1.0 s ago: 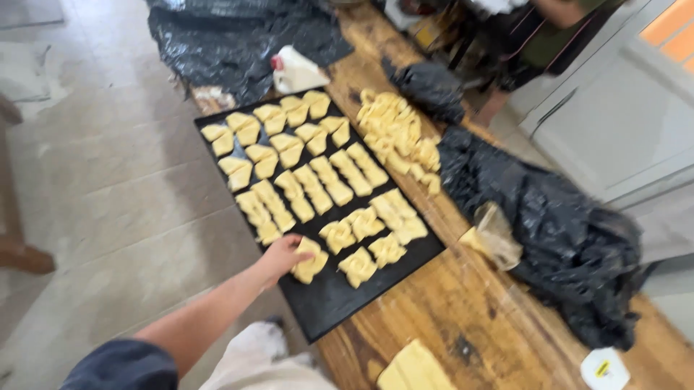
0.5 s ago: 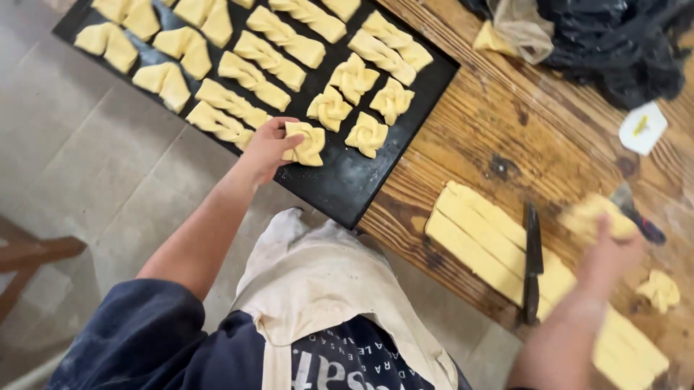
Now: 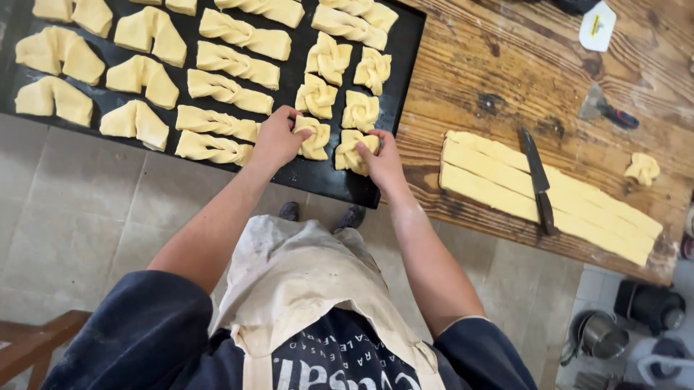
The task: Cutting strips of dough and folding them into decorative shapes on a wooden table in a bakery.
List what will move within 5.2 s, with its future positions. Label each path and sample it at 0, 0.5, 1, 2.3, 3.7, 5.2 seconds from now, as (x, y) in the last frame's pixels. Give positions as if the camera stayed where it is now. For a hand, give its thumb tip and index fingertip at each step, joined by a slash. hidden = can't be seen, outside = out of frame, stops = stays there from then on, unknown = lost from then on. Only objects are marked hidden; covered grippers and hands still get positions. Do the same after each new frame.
pinwheel dough pastry: (311, 138) (301, 133) (322, 83) stops
pinwheel dough pastry: (356, 152) (359, 150) (360, 157) (360, 157) (360, 157) (374, 139)
pinwheel dough pastry: (360, 110) (360, 110) (360, 110) (382, 94) (395, 74) (395, 74)
pinwheel dough pastry: (373, 70) (373, 70) (372, 74) (360, 61) stops
pinwheel dough pastry: (329, 58) (329, 58) (333, 64) (313, 47) stops
left hand: (310, 134)/(301, 120) (306, 131)/(290, 110) (334, 62)/(313, 51) (320, 109)/(304, 91) (305, 93)/(299, 70) (335, 148)/(322, 128)
right hand: (360, 142)/(373, 132) (365, 148)/(385, 132) (375, 74)/(391, 69) (378, 96)/(395, 84) (363, 127)/(370, 113) (376, 137)/(374, 128)

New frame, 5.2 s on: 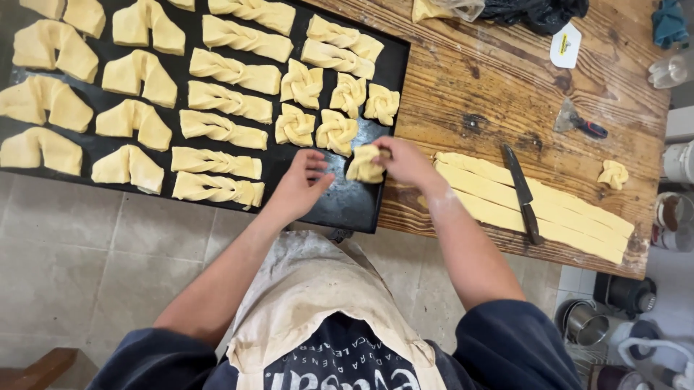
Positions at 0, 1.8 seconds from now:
pinwheel dough pastry: (367, 164) (379, 136)
left hand: (332, 180)/(317, 160) (296, 249)/(298, 248)
right hand: (369, 163)/(367, 154) (498, 116)/(496, 104)

